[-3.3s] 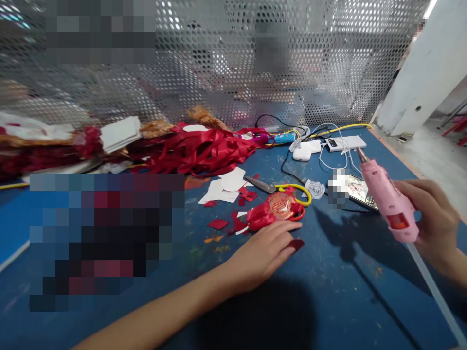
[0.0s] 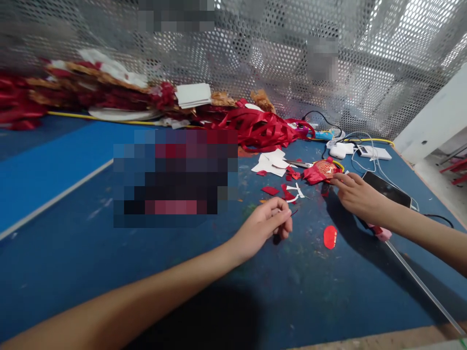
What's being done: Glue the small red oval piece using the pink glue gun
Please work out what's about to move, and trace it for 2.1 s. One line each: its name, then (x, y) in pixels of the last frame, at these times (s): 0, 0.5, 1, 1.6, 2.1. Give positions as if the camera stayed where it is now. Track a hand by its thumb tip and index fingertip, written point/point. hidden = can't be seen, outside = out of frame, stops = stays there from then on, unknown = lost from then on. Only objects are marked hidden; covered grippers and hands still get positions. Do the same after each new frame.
left hand: (295, 211)/(286, 217) (296, 215)/(287, 221) (297, 214)/(292, 216) (289, 196)/(294, 207) (279, 194)/(283, 207)
right hand: (342, 199)/(341, 198) (347, 191)/(350, 196) (326, 191)/(323, 192) (286, 206)/(289, 210) (284, 245)/(287, 245)

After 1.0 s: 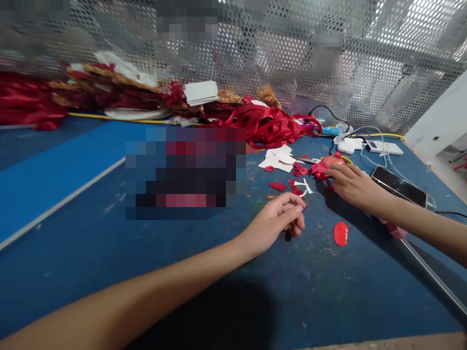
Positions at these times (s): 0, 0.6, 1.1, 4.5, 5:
left hand: (307, 207)/(302, 210) (298, 189)/(304, 201) (288, 188)/(292, 200) unknown
right hand: (335, 186)/(332, 187) (297, 199)/(299, 203) (294, 239)/(298, 239) (404, 219)/(393, 218) (405, 222)/(394, 218)

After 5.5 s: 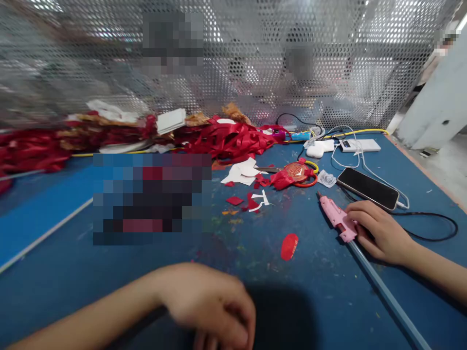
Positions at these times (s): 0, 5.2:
pink glue gun: (338, 219) (336, 254)
right hand: (357, 228)/(344, 223) (316, 236)/(336, 249)

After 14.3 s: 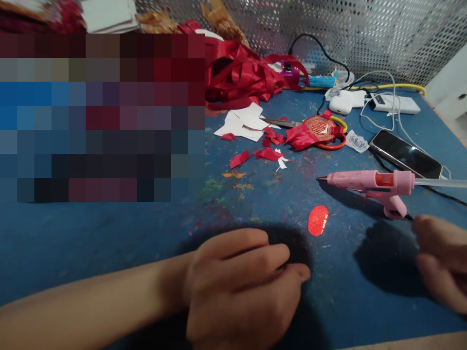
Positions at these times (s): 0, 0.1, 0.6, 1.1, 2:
left hand: (283, 263)/(293, 287) (283, 290)/(294, 309) (278, 317)/(296, 315) (292, 326)/(302, 306) (299, 301)/(298, 293)
right hand: (404, 252)/(431, 257) (373, 281)/(377, 299) (326, 301)/(309, 297) (321, 299)/(314, 297) (325, 287)/(321, 295)

